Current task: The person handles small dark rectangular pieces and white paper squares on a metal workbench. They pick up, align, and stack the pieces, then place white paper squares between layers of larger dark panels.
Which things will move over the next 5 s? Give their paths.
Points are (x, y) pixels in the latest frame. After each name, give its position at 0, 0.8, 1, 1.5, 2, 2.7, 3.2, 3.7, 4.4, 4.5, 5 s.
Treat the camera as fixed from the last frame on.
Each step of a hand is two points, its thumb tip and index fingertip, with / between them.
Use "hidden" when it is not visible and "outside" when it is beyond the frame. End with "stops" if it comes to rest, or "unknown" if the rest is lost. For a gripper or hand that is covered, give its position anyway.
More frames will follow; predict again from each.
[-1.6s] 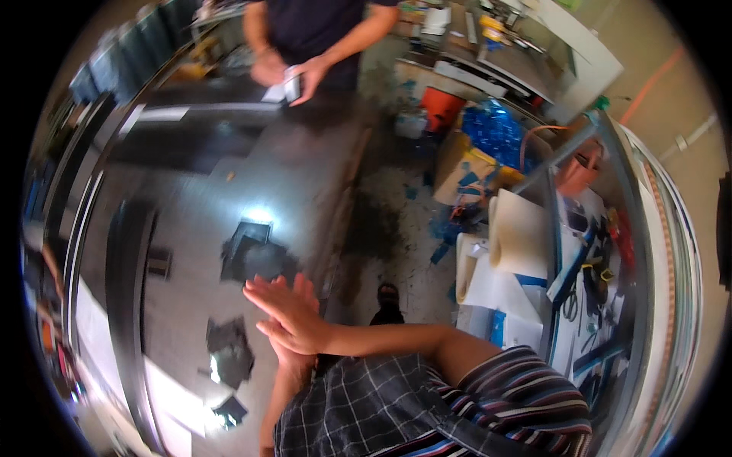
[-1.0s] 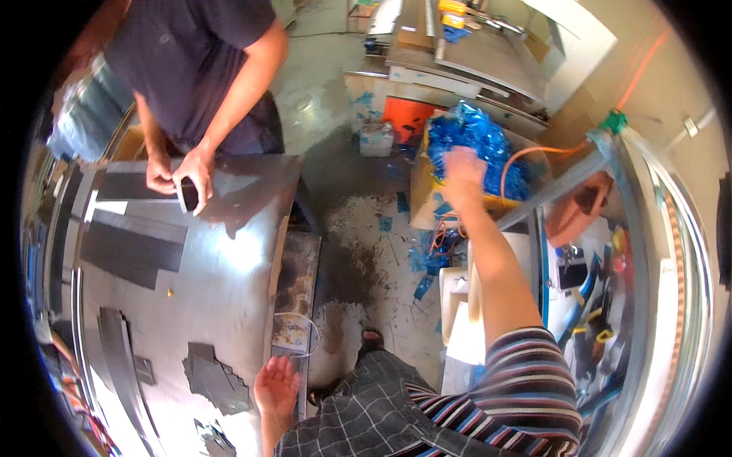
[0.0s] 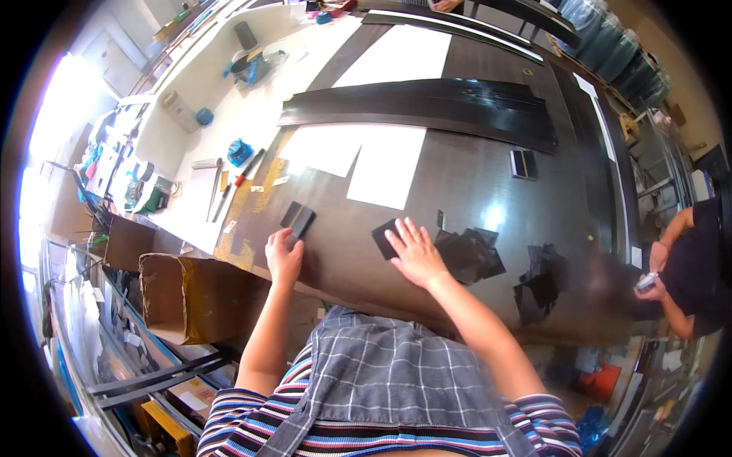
rubber-banded bundle of black-and-white squares: (297, 219) (348, 234) (348, 230) (345, 224) (345, 224) (352, 230) (356, 231) (361, 237) (354, 224) (357, 226) (363, 237)
thin stack of black squares with white backs: (389, 239) (401, 279) (400, 283) (425, 312) (381, 257) (405, 249) (379, 267) (397, 252) (373, 242) (371, 242) (370, 235)
left hand: (300, 243)/(289, 228) (341, 229)/(350, 228) (334, 230)/(330, 211) (324, 237)/(323, 223) (369, 258)/(370, 250) (343, 242)/(357, 215) (366, 256)/(368, 236) (366, 259)/(357, 236) (349, 235)/(349, 217) (348, 232)/(349, 217) (356, 237)/(354, 220)
right hand: (394, 260)/(389, 232) (397, 310)/(411, 264) (389, 309)/(400, 265) (424, 320)/(425, 298) (389, 249)/(398, 229) (407, 257)/(406, 253) (388, 260)/(386, 247) (399, 249)/(396, 248) (376, 239)/(382, 228) (375, 238)/(382, 222) (370, 235)/(376, 222)

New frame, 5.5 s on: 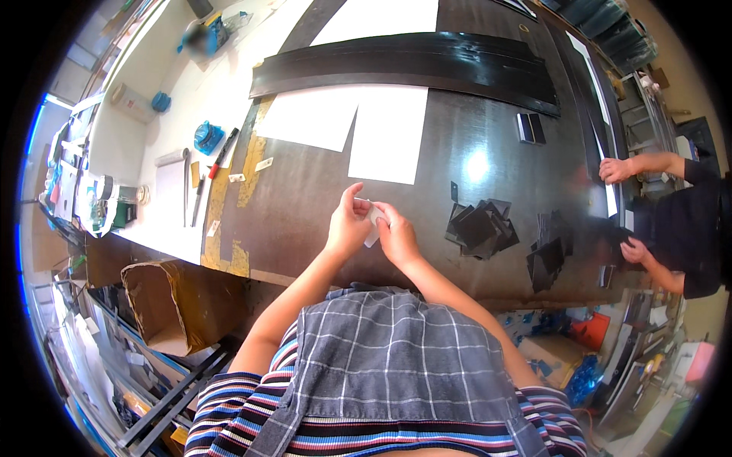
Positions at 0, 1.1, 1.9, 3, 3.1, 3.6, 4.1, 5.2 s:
rubber-banded bundle of black-and-white squares: (369, 221) (394, 220) (535, 166) (537, 162) (537, 162) (538, 145) (536, 130) (571, 137)
thin stack of black squares with white backs: (373, 223) (396, 218) hidden hidden hidden hidden hidden hidden
rubber-banded bundle of black squares: (530, 128) (530, 128) (530, 128) (530, 128) (530, 128) (530, 128) (534, 134) (567, 141)
loose pile of black squares: (480, 227) (480, 227) (480, 227) (464, 233) (455, 238) (430, 237) (451, 234) (398, 241)
single black square: hidden hidden hidden (498, 212) (498, 212) (498, 212) (498, 212) (460, 198)
left hand: (366, 219)/(360, 185) (393, 223)/(392, 208) (391, 225)/(393, 213) (466, 266)/(480, 239) (456, 270)/(468, 242) (434, 273)/(443, 237) (436, 266)/(439, 225) (426, 275)/(430, 242)
right hand: (380, 219)/(378, 203) (407, 211)/(404, 217) (535, 183)/(551, 170) (539, 217)/(567, 209) (532, 199)/(556, 186) (530, 149)/(544, 138) (528, 140)/(546, 126) (432, 224)/(444, 191)

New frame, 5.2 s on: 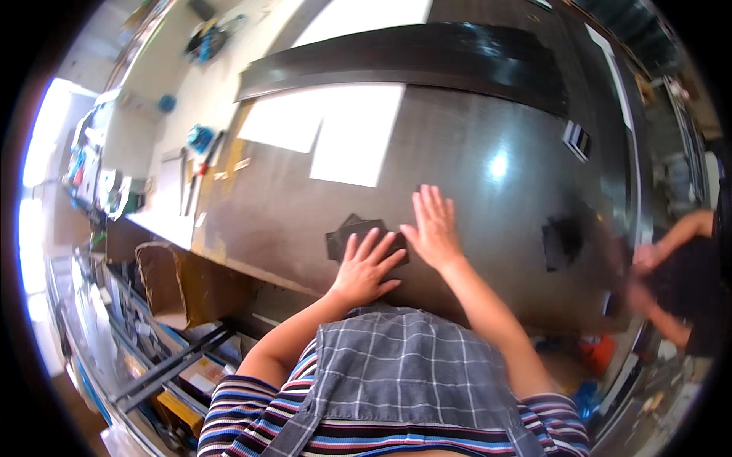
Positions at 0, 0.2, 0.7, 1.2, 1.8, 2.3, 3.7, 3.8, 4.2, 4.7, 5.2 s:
loose pile of black squares: (364, 243) (305, 235) (223, 198) (226, 181) hidden hidden hidden hidden hidden hidden hidden
stack of long black panels: (412, 57) (412, 57) (412, 57) (412, 57) (430, 72) (432, 79) (453, 100) (454, 96) (501, 77) (450, 231) (442, 199)
single black square: (430, 203) (415, 219) (278, 187) hidden hidden hidden hidden hidden hidden hidden hidden
left hand: (394, 281)/(401, 248) (345, 263)/(343, 233) (262, 192)/(250, 173) (228, 167)/(220, 162) (362, 67)/(354, 43) (388, 52)/(377, 32) (457, 79)/(466, 76) (457, 75)/(468, 71) (504, 53)/(518, 51) (451, 202)/(461, 195) (421, 175)/(436, 160)
right hand: (406, 228)/(421, 194) (398, 248)/(412, 212) (280, 218)/(283, 180) (510, 247)/(541, 243) (529, 167)/(553, 164) (487, 101)/(480, 100) (500, 89)/(507, 93) (502, 87)/(503, 87) (553, 97)/(546, 89) (440, 248)/(433, 238) (426, 216)/(418, 215)

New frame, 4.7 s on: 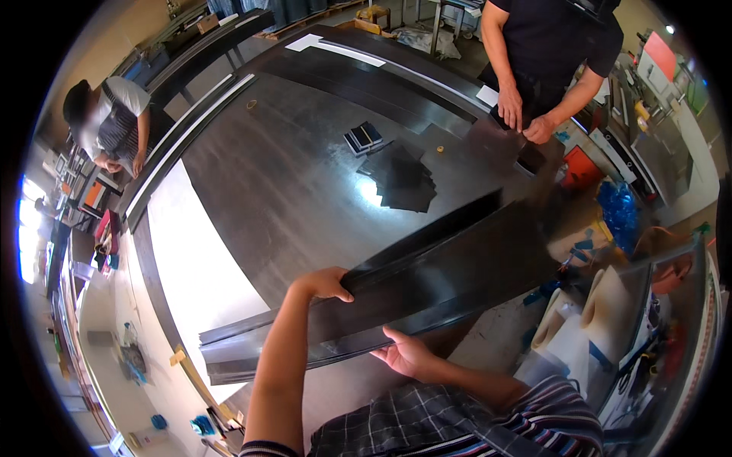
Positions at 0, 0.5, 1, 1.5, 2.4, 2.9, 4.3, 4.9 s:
loose pile of black squares: hidden hidden (247, 447) (247, 447) (247, 447) (242, 451) outside outside
loose pile of black squares: (398, 176) (398, 176) (398, 176) (396, 161) hidden hidden hidden hidden
stack of long black panels: (383, 299) (355, 290) (351, 306) (291, 352) stops
single long black panel: hidden hidden hidden hidden hidden hidden (287, 377) (301, 348)
left hand: (350, 300)/(352, 284) (320, 305)/(316, 285) (352, 325)/(339, 299) (385, 347)/(363, 318) (337, 353)/(309, 337) (249, 424)/(231, 420) (217, 417)/(199, 403) (211, 420)/(202, 410)
right hand: (384, 326)/(374, 326) (357, 318)/(355, 321) (388, 300)/(391, 304) (398, 188)/(393, 159) (374, 302)/(343, 272) (374, 317)/(351, 289) (333, 370)/(324, 333) unknown

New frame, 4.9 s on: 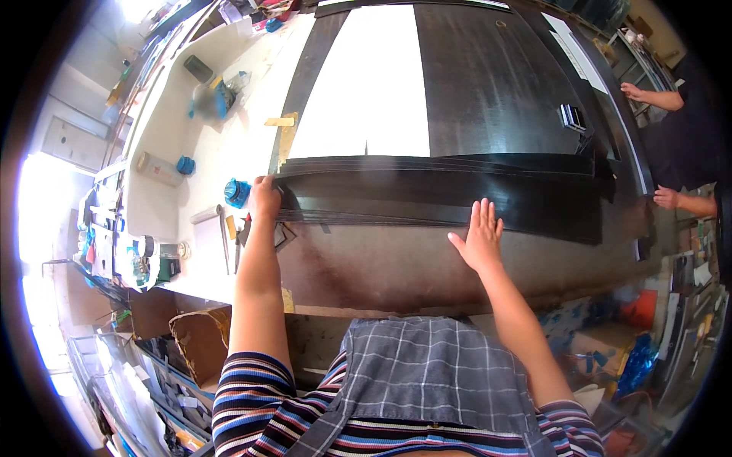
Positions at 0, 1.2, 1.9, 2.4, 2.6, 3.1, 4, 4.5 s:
single long black panel: (440, 199) (487, 258) (506, 268) stops
white square with black back: hidden hidden (333, 217) (405, 254) (389, 263) (381, 263) stops
left hand: (272, 190)/(272, 176) (322, 238)/(311, 229) (334, 211)/(323, 204) (365, 282)/(364, 273) (368, 305)/(372, 290) (368, 306)/(372, 292) (364, 292)/(371, 272) (301, 230)/(309, 204)

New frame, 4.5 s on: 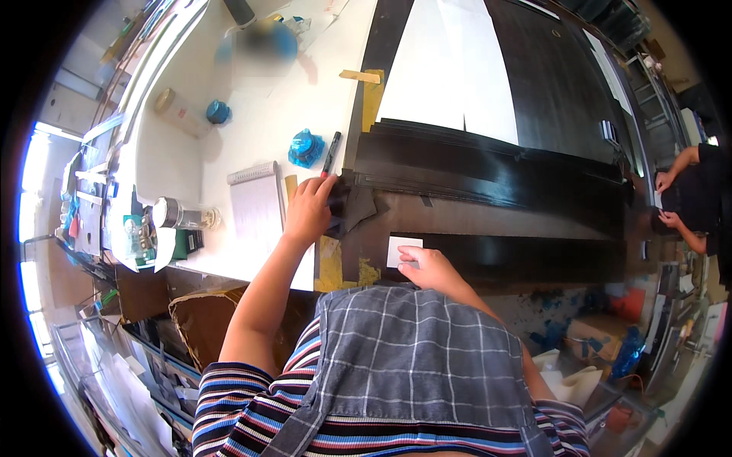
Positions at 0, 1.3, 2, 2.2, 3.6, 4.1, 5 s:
white square with black back: (337, 197) (376, 168) (371, 168) (367, 165) hidden hidden hidden
white square with black back: hidden hidden hidden hidden (623, 198) (618, 197) (600, 265)
left hand: (321, 205)/(333, 178) (352, 136)/(357, 161) (362, 163)/(352, 174) (354, 161)/(344, 169) (533, 257)/(538, 242) (532, 264)/(538, 251) (598, 270)/(594, 267)
right hand: (403, 267)/(401, 248) (385, 168)/(391, 175) (389, 188)/(393, 164) (400, 200)/(407, 176) (618, 213)/(625, 201) (623, 207)/(622, 197) (613, 259)/(613, 246)

